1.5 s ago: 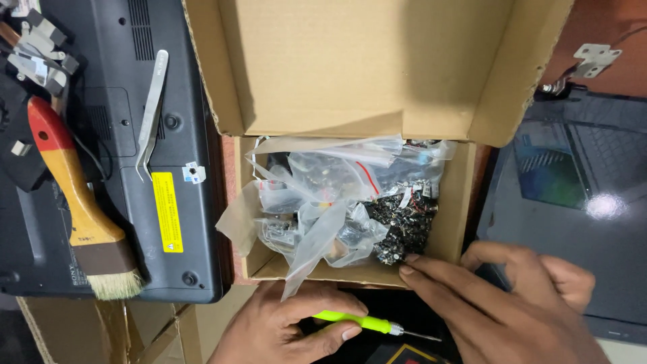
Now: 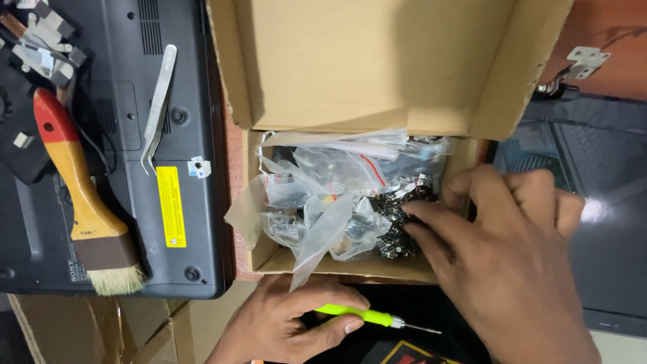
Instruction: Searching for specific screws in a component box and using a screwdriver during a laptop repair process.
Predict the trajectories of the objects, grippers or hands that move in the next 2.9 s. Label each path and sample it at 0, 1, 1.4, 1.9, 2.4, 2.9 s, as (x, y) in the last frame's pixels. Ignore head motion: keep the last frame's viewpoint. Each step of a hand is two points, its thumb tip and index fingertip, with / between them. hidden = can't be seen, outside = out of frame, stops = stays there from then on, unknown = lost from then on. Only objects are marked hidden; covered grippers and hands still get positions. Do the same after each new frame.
right hand: (406, 229)/(412, 211) (453, 278)/(413, 236) (443, 284)/(417, 230) (438, 263)/(419, 209) (442, 248)/(429, 177) (444, 253)/(416, 209)

